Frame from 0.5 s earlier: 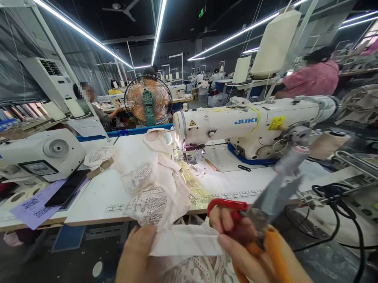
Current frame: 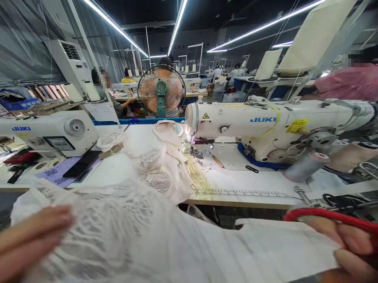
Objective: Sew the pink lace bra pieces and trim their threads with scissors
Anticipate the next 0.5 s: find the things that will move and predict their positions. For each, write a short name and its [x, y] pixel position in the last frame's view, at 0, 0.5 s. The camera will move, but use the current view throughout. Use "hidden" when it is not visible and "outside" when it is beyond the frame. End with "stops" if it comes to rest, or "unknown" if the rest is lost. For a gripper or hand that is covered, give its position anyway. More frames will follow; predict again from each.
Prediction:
pale pink lace bra piece: [172, 202] [165, 181]

